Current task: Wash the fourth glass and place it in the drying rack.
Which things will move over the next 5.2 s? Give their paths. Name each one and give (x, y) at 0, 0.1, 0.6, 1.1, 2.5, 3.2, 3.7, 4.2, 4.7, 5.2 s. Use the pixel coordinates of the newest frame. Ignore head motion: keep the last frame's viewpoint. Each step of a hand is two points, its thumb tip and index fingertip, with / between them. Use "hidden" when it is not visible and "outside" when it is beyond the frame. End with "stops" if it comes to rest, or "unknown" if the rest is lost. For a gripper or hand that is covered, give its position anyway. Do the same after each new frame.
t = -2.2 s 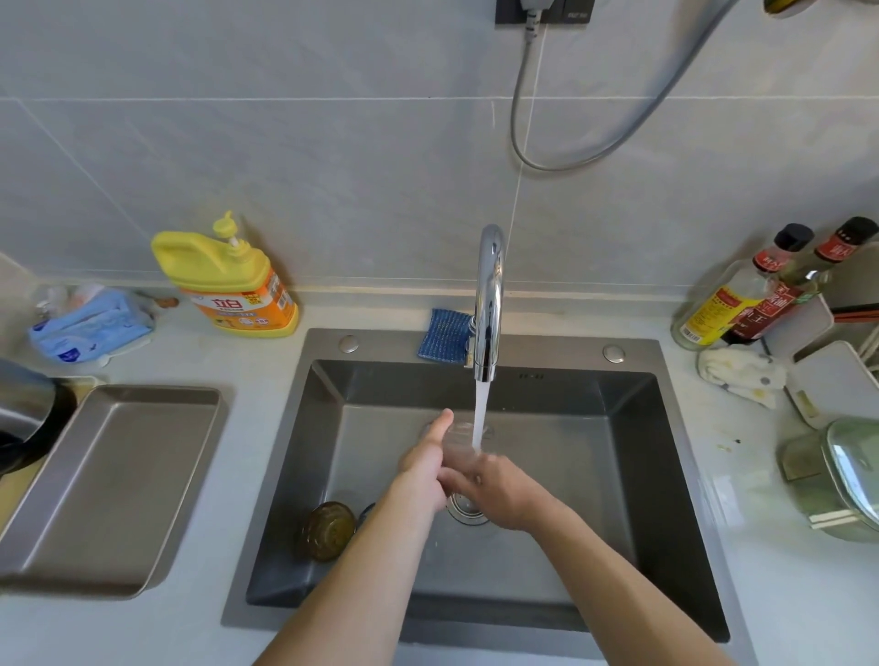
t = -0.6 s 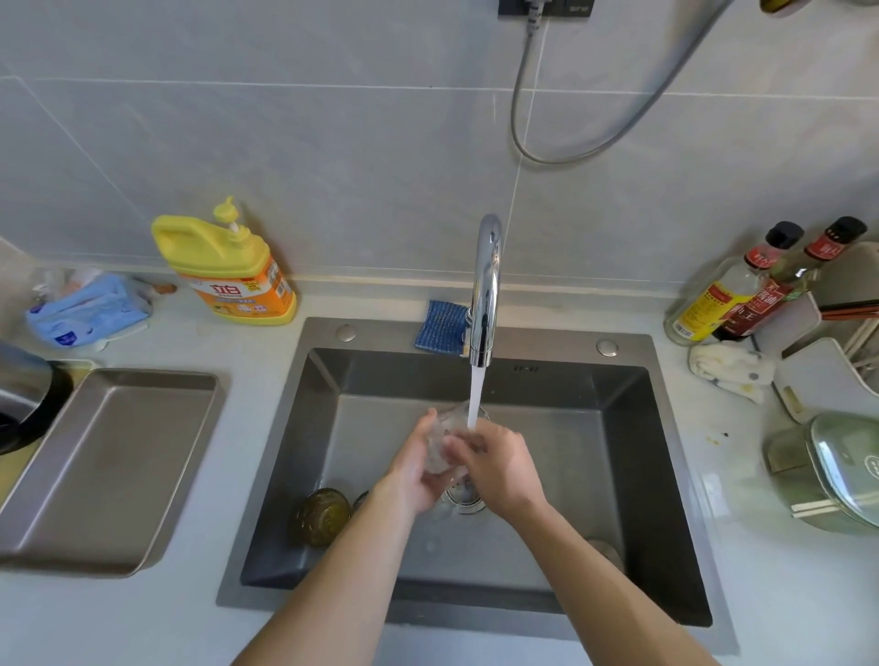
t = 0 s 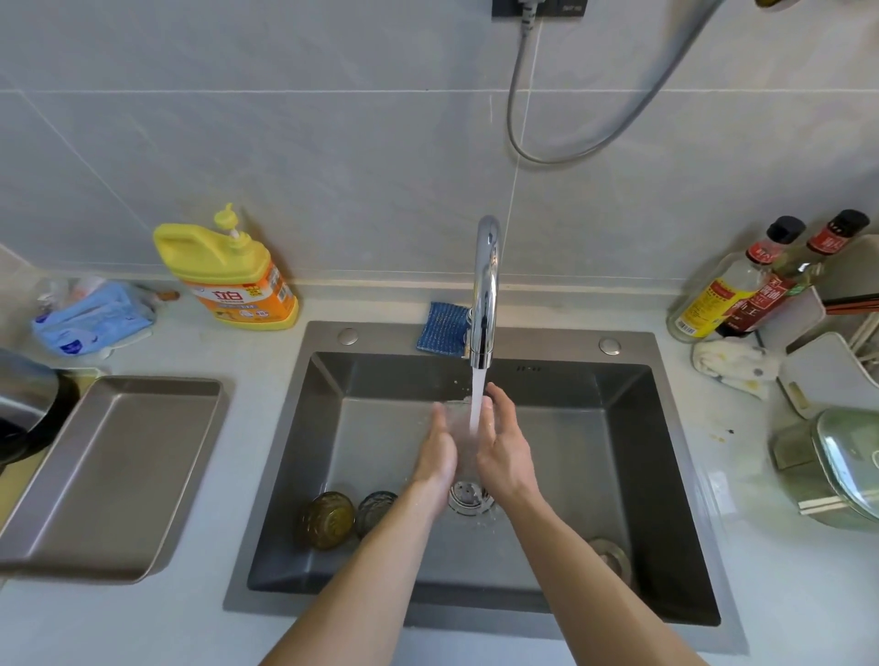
clear drinking glass: (463, 437) (470, 444) (465, 429) (471, 435) (460, 427) (466, 439) (475, 426) (478, 452) (471, 425) (462, 434)
left hand: (436, 401)/(472, 420) (454, 385)/(473, 402) (439, 402)/(483, 430) (466, 411)/(477, 431) (435, 392)/(459, 425) (451, 395)/(464, 427) (465, 418)/(489, 435) (459, 440)/(475, 444) (457, 395)/(480, 411) (465, 387)/(454, 414)
right hand: (479, 400)/(490, 379) (489, 397)/(505, 375) (451, 433)/(463, 402) (450, 435)/(486, 401) (458, 454)/(440, 451) (456, 467)/(436, 457) (457, 463)/(470, 404) (470, 486)/(469, 412) (464, 414)/(485, 431) (491, 415)/(487, 432)

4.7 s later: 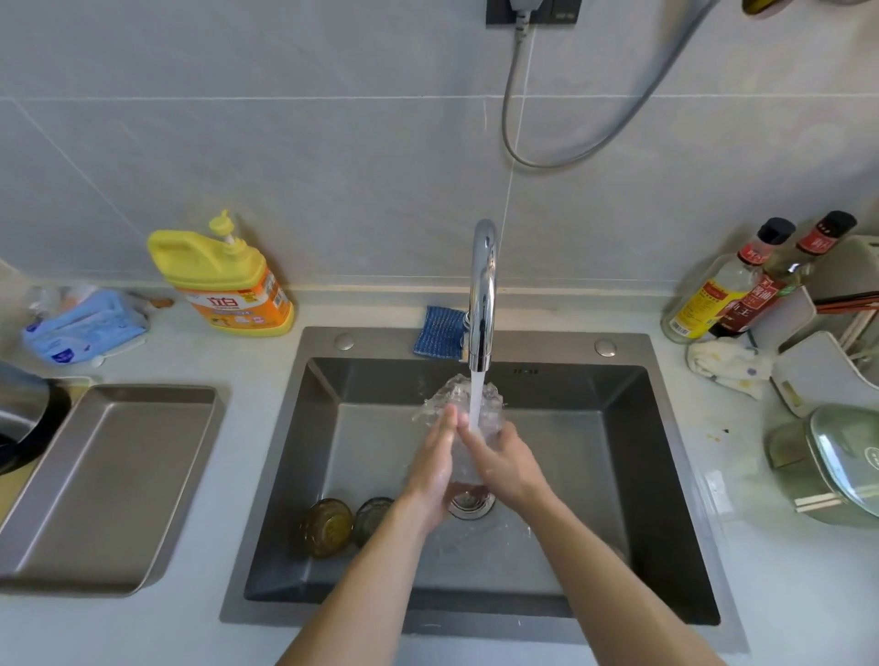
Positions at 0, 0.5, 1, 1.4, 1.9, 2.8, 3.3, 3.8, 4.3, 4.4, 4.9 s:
clear drinking glass: (470, 428) (461, 437) (468, 428) (469, 444) (460, 448) (474, 445) (476, 437) (466, 441) (467, 441) (468, 446) (461, 434)
left hand: (456, 399)/(479, 414) (464, 390)/(453, 418) (463, 436)/(483, 457) (469, 390)/(485, 423) (446, 411)/(445, 427) (463, 443)/(477, 448) (447, 423)/(470, 436) (432, 416)/(462, 442) (440, 410)/(482, 436) (434, 426)/(482, 446) (455, 439)/(479, 452)
right hand: (463, 417)/(484, 434) (490, 418)/(487, 435) (474, 402)/(466, 421) (482, 407)/(485, 407) (457, 441)/(450, 457) (448, 488)/(459, 408) (454, 457)/(487, 410) (444, 461)/(481, 420) (447, 452)/(467, 412) (452, 451)/(479, 410) (445, 464)/(475, 413)

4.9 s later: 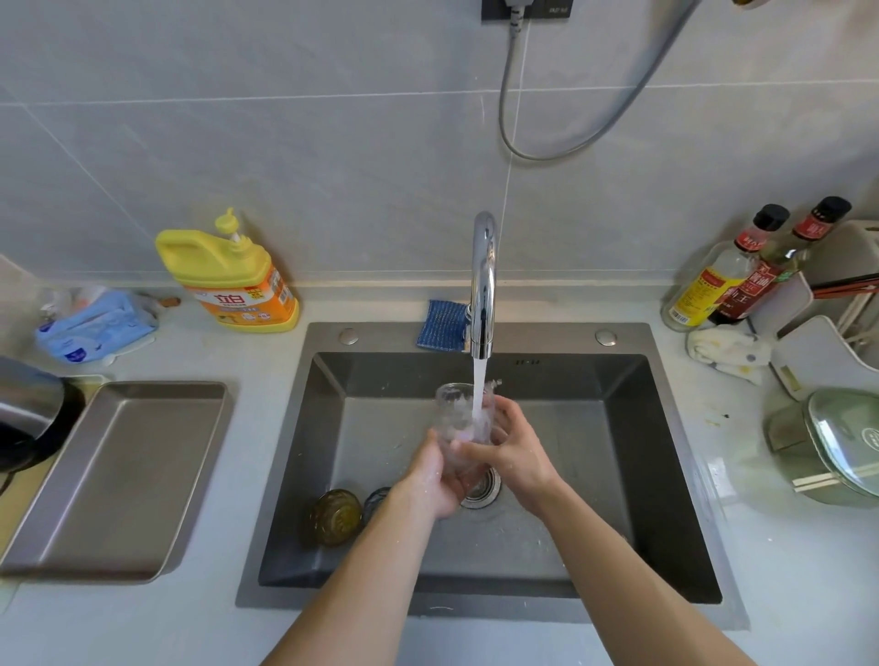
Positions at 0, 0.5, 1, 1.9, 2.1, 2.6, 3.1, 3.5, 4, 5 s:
clear drinking glass: (464, 423) (472, 441) (471, 427) (474, 448) (467, 443) (466, 454) (467, 456) (489, 443) (475, 442) outside
left hand: (459, 429)/(482, 440) (464, 402)/(471, 424) (503, 439)/(444, 395) (480, 406)/(481, 415) (495, 422)/(484, 412) (480, 415)/(472, 438) (474, 409)/(477, 455) (498, 404)/(505, 440) (467, 472)/(474, 419) outside
right hand: (450, 451)/(478, 402) (453, 467)/(462, 410) (456, 475)/(483, 410) (455, 435)/(486, 395) (452, 444)/(477, 403) (473, 401)/(467, 363) (476, 385)/(480, 359) (502, 417)/(505, 433) (498, 452)/(492, 433) outside

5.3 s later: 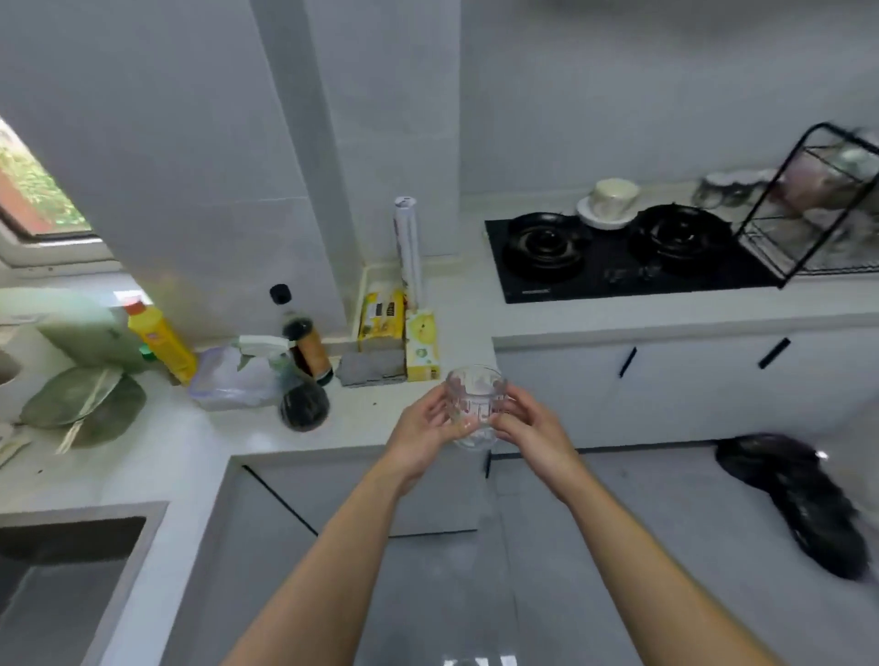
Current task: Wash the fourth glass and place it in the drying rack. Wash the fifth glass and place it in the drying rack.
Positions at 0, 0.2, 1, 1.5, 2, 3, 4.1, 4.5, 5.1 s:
clear drinking glass: (475, 405) (574, 399) (807, 330) outside outside outside outside outside outside
left hand: (484, 427)/(464, 386) (572, 423)/(562, 384) (789, 354)/(800, 324) outside outside outside outside outside outside/(851, 272)
right hand: (492, 425)/(487, 391) (585, 418)/(580, 387) (810, 344)/(820, 324) outside outside outside outside outside outside

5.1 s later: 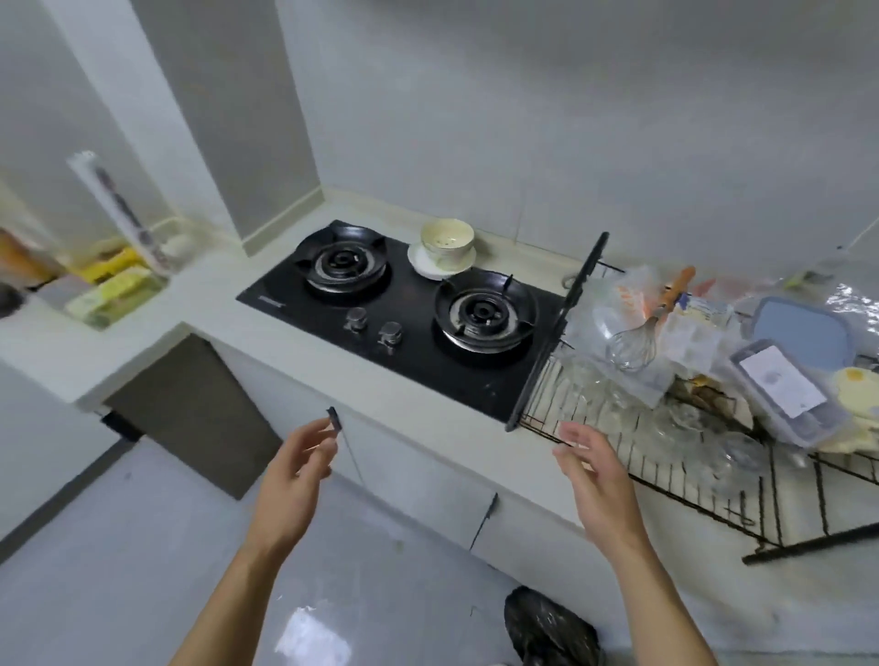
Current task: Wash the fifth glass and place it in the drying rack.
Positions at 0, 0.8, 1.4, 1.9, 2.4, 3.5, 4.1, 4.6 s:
left hand: (330, 438)/(334, 419) outside outside outside outside outside outside outside
right hand: (559, 446)/(559, 426) (108, 484)/(103, 462) outside outside outside outside outside outside

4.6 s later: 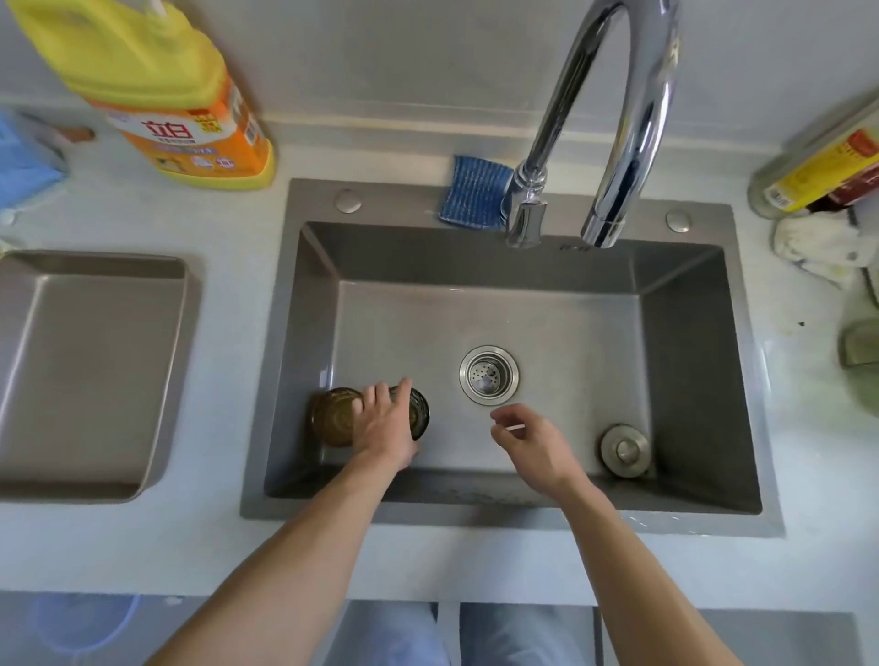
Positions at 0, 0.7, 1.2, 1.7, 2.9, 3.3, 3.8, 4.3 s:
smoky gray drinking glass: (407, 413) (491, 344) (530, 325) (552, 308) (532, 322) (524, 318) (517, 308) (534, 315)
chrome faucet handle: (525, 224) (532, 227) (537, 206) stops
left hand: (416, 446)/(405, 377) (511, 353)/(453, 316) (547, 278)/(534, 300) (558, 251)/(568, 280) (514, 267)/(519, 306) (501, 268)/(529, 309) (484, 264)/(524, 306) (512, 268)/(553, 312)
right hand: (497, 428)/(492, 419) (527, 259)/(543, 193) (569, 248)/(531, 267) (603, 245)/(573, 262) (503, 351)/(513, 375) (510, 343)/(504, 356) (516, 346)/(506, 337) (503, 336)/(507, 351)

